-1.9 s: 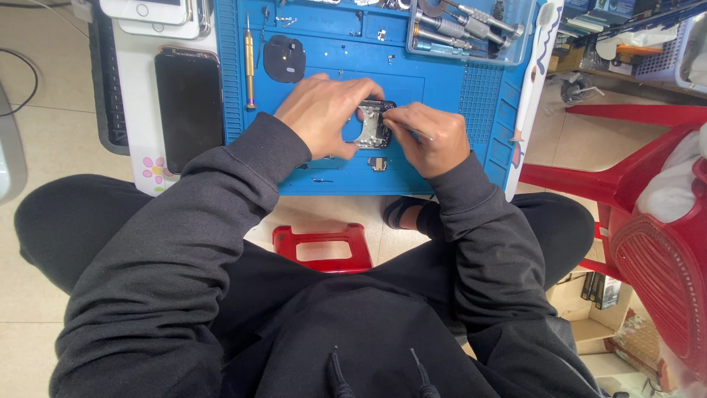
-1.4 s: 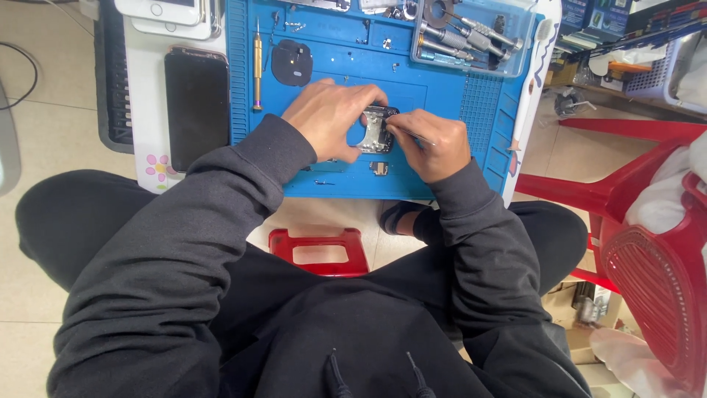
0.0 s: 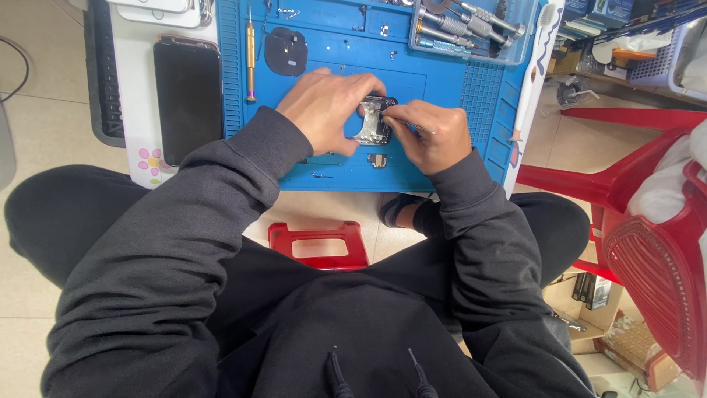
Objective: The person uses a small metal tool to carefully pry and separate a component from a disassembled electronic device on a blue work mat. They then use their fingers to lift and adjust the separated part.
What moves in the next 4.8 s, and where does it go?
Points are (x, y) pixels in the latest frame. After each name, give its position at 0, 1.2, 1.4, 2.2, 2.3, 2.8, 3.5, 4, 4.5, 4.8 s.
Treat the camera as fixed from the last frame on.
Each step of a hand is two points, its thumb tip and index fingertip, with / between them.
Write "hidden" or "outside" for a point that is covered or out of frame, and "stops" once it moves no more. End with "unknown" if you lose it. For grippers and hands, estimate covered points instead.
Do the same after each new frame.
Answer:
metal tweezers: (411, 125) (410, 122) (409, 122) (413, 123) (412, 122) (411, 123) (412, 125) (435, 114) (534, 104) (499, 117)
right hand: (387, 116)/(387, 116) (389, 112)/(387, 110) (388, 114)/(386, 114) (389, 112)/(387, 114) (388, 113)/(387, 115) (391, 112)/(387, 110) (388, 116)/(386, 116) (403, 105)/(399, 106) (516, 90)/(520, 65) (480, 131)/(490, 100)

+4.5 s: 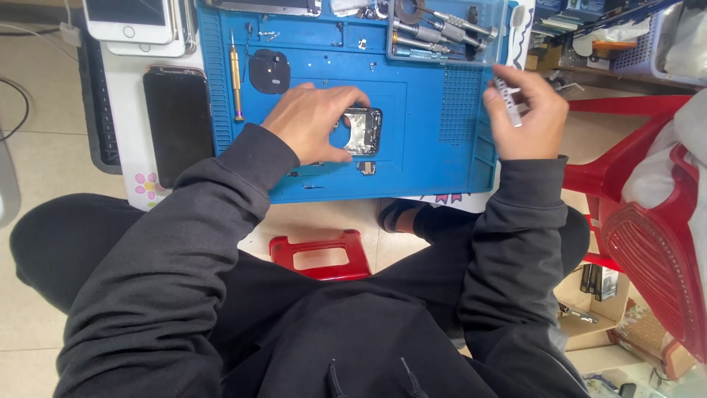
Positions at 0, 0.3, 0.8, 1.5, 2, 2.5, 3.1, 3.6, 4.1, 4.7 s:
metal tweezers: (508, 102) (479, 117) (462, 117) stops
right hand: (492, 90)/(493, 66) (463, 132)/(470, 101) (478, 74)/(475, 73) outside (374, 113)/(377, 108) (373, 108)/(378, 114) (372, 102)/(377, 103) (368, 107)/(373, 113) (365, 109)/(376, 118) (369, 106)/(376, 104)

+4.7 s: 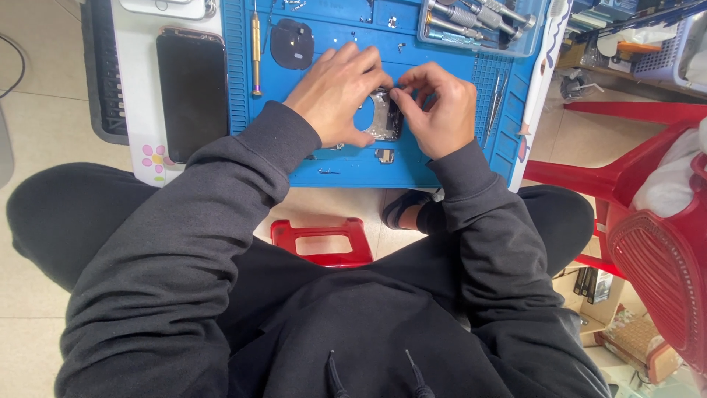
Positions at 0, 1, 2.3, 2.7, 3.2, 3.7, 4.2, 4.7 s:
left hand: (371, 138)/(386, 86) (369, 142)/(393, 52) (370, 144)/(389, 71) stops
right hand: (395, 89)/(403, 88) (389, 84)/(389, 77) (392, 88)/(388, 81) (393, 86)/(391, 77) (394, 85)/(392, 80) stops

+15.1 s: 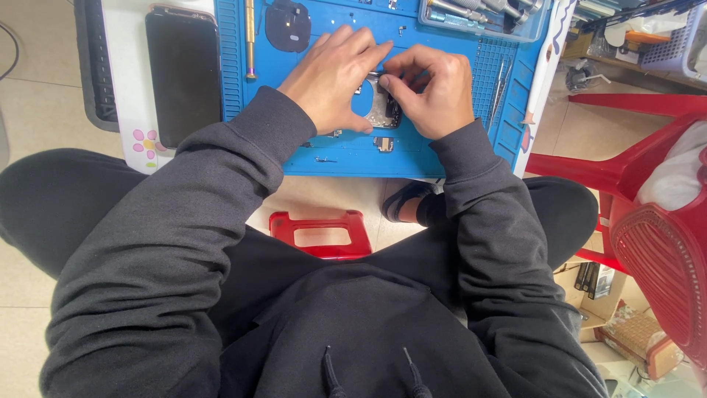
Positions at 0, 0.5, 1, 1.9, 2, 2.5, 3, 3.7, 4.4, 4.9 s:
left hand: (370, 129)/(390, 42) (369, 128)/(390, 42) (369, 128)/(391, 41) (370, 128)/(390, 43) (370, 128)/(390, 42) (370, 131)/(386, 72) (371, 129)/(384, 78) (369, 129)/(388, 73) stops
right hand: (385, 75)/(386, 73) (388, 72)/(390, 68) (389, 67)/(392, 67) (389, 70)/(390, 68) (389, 69)/(390, 67) (405, 81)/(406, 81) (401, 86)/(398, 88) (398, 86)/(401, 89) (397, 87)/(398, 95) (395, 88)/(395, 90)

